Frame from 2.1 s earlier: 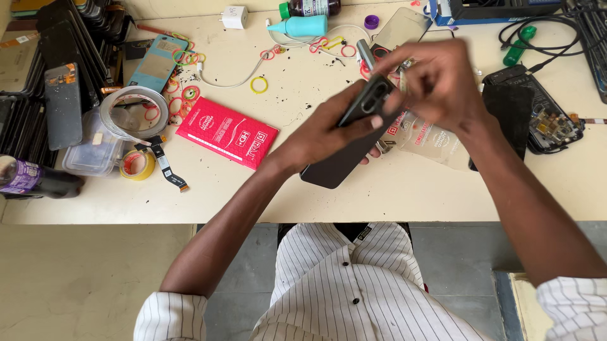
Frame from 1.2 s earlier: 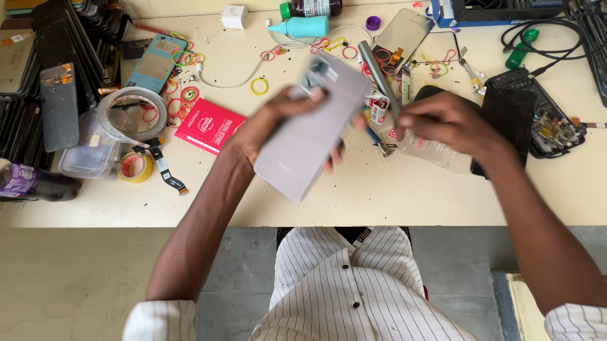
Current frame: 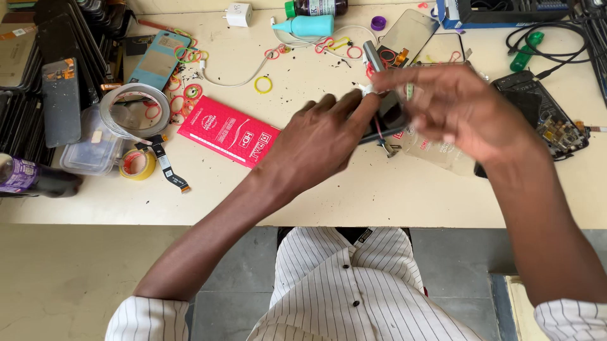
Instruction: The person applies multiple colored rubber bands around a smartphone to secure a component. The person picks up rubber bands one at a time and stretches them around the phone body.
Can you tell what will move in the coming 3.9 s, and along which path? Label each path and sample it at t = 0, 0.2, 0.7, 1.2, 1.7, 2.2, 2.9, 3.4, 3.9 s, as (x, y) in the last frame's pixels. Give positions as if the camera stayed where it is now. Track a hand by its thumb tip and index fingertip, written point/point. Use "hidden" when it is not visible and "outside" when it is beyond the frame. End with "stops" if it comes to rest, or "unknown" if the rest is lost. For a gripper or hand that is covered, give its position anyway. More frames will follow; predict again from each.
dark smartphone: (370, 125) (369, 103) (344, 101) (345, 138) (349, 144) (342, 137) (336, 111) (363, 152) (305, 121)
pink rubber band: (378, 126) (375, 113) (372, 99) (372, 89) (375, 94) (356, 83) (318, 57) (315, 182) (295, 173)
left hand: (344, 133)/(364, 100) (340, 129)/(351, 81) (339, 135)/(356, 83) (355, 73)/(392, 101) (340, 73)/(394, 101) (319, 72)/(375, 70) (284, 67)/(326, 46) (324, 86)/(382, 144) (308, 88)/(328, 110)
right hand: (411, 82)/(381, 82) (367, 127)/(368, 109) (381, 102)/(387, 87) (397, 105)/(397, 79) (406, 99)/(407, 90) (386, 93)/(387, 81) (386, 104)/(376, 82) (390, 110)/(369, 104) (355, 118)/(359, 104)

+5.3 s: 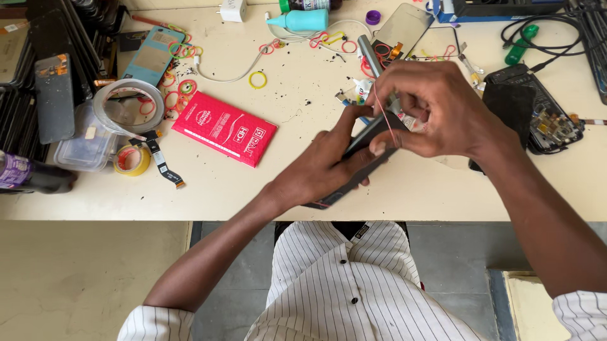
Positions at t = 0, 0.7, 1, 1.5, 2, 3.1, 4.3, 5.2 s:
dark smartphone: (358, 161) (314, 131) (344, 184) (332, 124) (374, 120) (341, 140) (304, 114) (321, 121)
pink rubber band: (322, 204) (292, 185) (291, 203) (306, 179) hidden (315, 200) (311, 164) (325, 171)
pink rubber band: (385, 116) (360, 91) (386, 161) (360, 98) (380, 117) (369, 90) (298, 63) (318, 69)
left hand: (380, 147)/(372, 117) (321, 90)/(347, 96) (379, 169)/(377, 175) (344, 95)/(364, 100) (351, 132)/(359, 109) (351, 82)/(375, 89) (320, 105)/(330, 105) (332, 91)/(355, 101)
right hand: (369, 150)/(384, 109) (434, 128)/(422, 136) (381, 109)/(386, 131) (510, 133)/(440, 155) (404, 131)/(387, 94) (399, 109)/(403, 83) (415, 71)/(408, 61) (393, 50)/(396, 47)

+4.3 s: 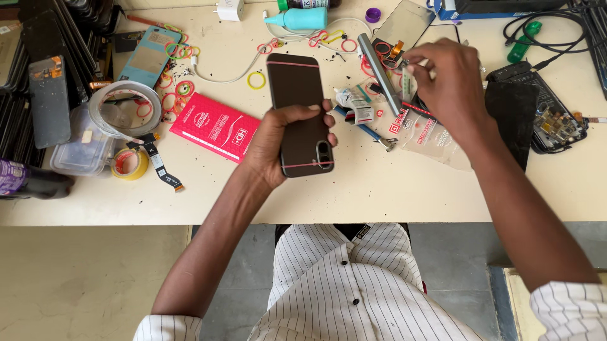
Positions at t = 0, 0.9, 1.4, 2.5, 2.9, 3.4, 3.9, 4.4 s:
dark smartphone: (300, 116) (318, 122) (334, 114) (353, 185) (329, 118) (377, 139) (364, 103) (352, 116)
pink rubber band: (307, 165) (322, 172) (337, 168) (301, 206) (298, 176) (343, 156) (336, 166) (330, 174)
pink rubber band: (293, 63) (313, 70) (332, 59) (408, 165) (356, 70) (361, 68) (366, 66) (371, 65)
pink rubber band: hidden (391, 52) (376, 85) (379, 166) (341, 101) (396, 127) (360, 120) (360, 95)
left hand: (316, 106)/(326, 106) (327, 91)/(351, 102) (345, 90)/(368, 93) (387, 182)/(377, 195) (354, 112)/(360, 120) (369, 159)/(374, 131) (350, 123)/(345, 95) (326, 83)/(376, 93)
right hand: (411, 70)/(403, 60) (389, 50)/(392, 46) (380, 90)/(374, 81) (381, 112)/(383, 127) (394, 145)/(397, 132) (482, 26)/(437, 104) (370, 175)/(368, 135) (393, 111)/(395, 102)

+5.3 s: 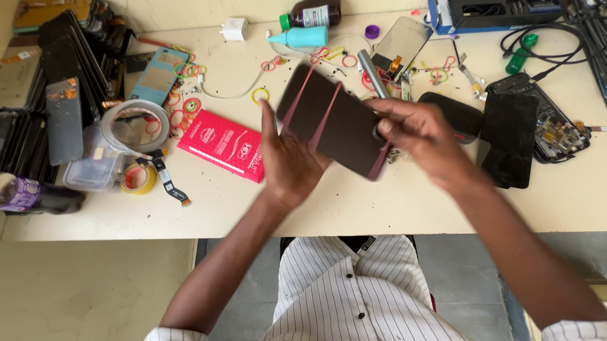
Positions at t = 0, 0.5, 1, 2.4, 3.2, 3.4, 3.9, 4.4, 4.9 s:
dark smartphone: (335, 122) (349, 153) (301, 152) (290, 150) (330, 124) (330, 125) (355, 155) (347, 148) (326, 137)
pink rubber band: (382, 156) (371, 110) (303, 108) (292, 107) (329, 76) (333, 74) (394, 131) (381, 111) (350, 84)
pink rubber band: (298, 98) (329, 198) (299, 200) (289, 197) (332, 173) (326, 176) (315, 193) (315, 195) (298, 193)
pink rubber band: (325, 117) (340, 174) (302, 175) (293, 172) (333, 146) (329, 147) (340, 181) (339, 177) (313, 165)
pink rubber band: hidden hidden hidden (265, 70) (365, 105) (368, 110) (379, 112) (372, 120) (363, 109)
left hand: (270, 103)/(334, 100) (358, 144)/(375, 144) (309, 137)/(318, 139) (295, 131)/(308, 137) (333, 103)/(353, 106) (323, 98)/(359, 103) (375, 160)/(376, 130) (367, 146)/(369, 123) (332, 114)/(356, 117)
right hand: (375, 129)/(363, 105) (359, 62)/(353, 55) (266, 99)/(256, 90) (269, 70)/(273, 68) (371, 100)/(372, 76) (383, 115)/(373, 108) (426, 107)/(395, 110) (407, 146)/(384, 138) (448, 163)/(434, 162)

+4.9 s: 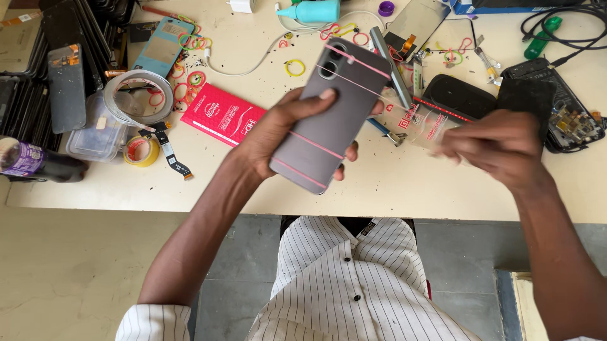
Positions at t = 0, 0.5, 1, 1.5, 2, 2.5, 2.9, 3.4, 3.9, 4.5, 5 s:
dark smartphone: (330, 117) (328, 144) (338, 117) (364, 117) (375, 117) (356, 125) (342, 103) (330, 82) (298, 144) (190, 163) (213, 120)
pink rubber band: (358, 61) (375, 116) (367, 71) (370, 72) (373, 73) (375, 74) (349, 49) (308, 32) (268, 183) (194, 212) (239, 165)
pink rubber band: (299, 174) (286, 177) (302, 180) (315, 180) (327, 180) (337, 180) (333, 157) (355, 134) (330, 99) (187, 117) (187, 74)
pink rubber band: (316, 146) (314, 164) (322, 158) (331, 156) (340, 154) (347, 152) (338, 128) (343, 106) (311, 121) (190, 144) (202, 100)
pink rubber band: (370, 91) (370, 122) (356, 94) (378, 127) (405, 99) (371, 91) (348, 67) (318, 47) (278, 169) (194, 197) (232, 151)
green rubber band: hidden hidden hidden hidden hidden hidden hidden hidden hidden (187, 89) (245, 80)
left hand: (337, 92)/(362, 98) (354, 142)/(350, 140) (346, 121)/(364, 109) (334, 135)/(362, 90) (388, 129)/(390, 84) (334, 75)/(391, 94) (314, 58)/(371, 71) (288, 65)/(332, 48) (290, 121)/(323, 132) (195, 156)/(210, 143) (206, 102)/(238, 96)
right hand: (456, 150)/(441, 149) (396, 149)/(392, 145) (520, 104)/(430, 134) (401, 140)/(379, 122) (432, 96)/(436, 84) (401, 103)/(405, 95) (378, 73)/(380, 69) (372, 80)/(362, 74) (297, 94)/(286, 94) (189, 77)/(184, 79) (250, 72)/(247, 75)

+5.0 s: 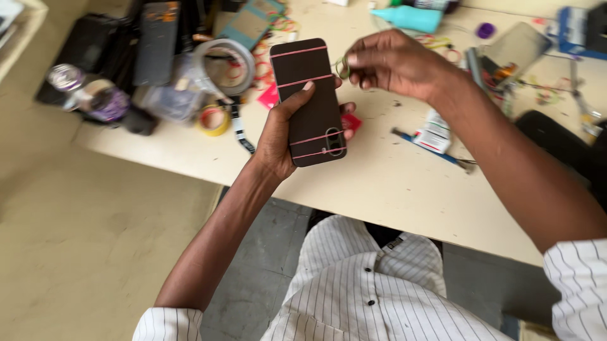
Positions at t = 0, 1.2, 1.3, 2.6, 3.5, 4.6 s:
dark smartphone: (308, 102) (458, 132) (463, 149) (487, 121) (466, 117) (465, 119)
pink rubber band: (320, 152) (408, 181) (410, 186) hidden (425, 167) (424, 171)
pink rubber band: (299, 51) (504, 92) (517, 123) (523, 104) (512, 59) (508, 67)
pink rubber band: (304, 81) (467, 123) (478, 143) hidden (484, 91) (480, 98)
pink rubber band: (317, 137) (425, 174) (429, 182) hidden (435, 152) (433, 156)
green rubber band: (342, 69) (572, 145) (532, 166) (478, 151) (468, 111) (463, 121)
left hand: (311, 83)/(337, 84) (468, 165)/(479, 127) (465, 172)/(482, 123) (453, 144)/(478, 85) (430, 100)/(479, 113) (440, 96)/(482, 118)
right hand: (352, 62)/(346, 64) outside (595, 159)/(528, 125) (452, 206)/(475, 159) (511, 131)/(516, 118) (526, 131)/(531, 110)

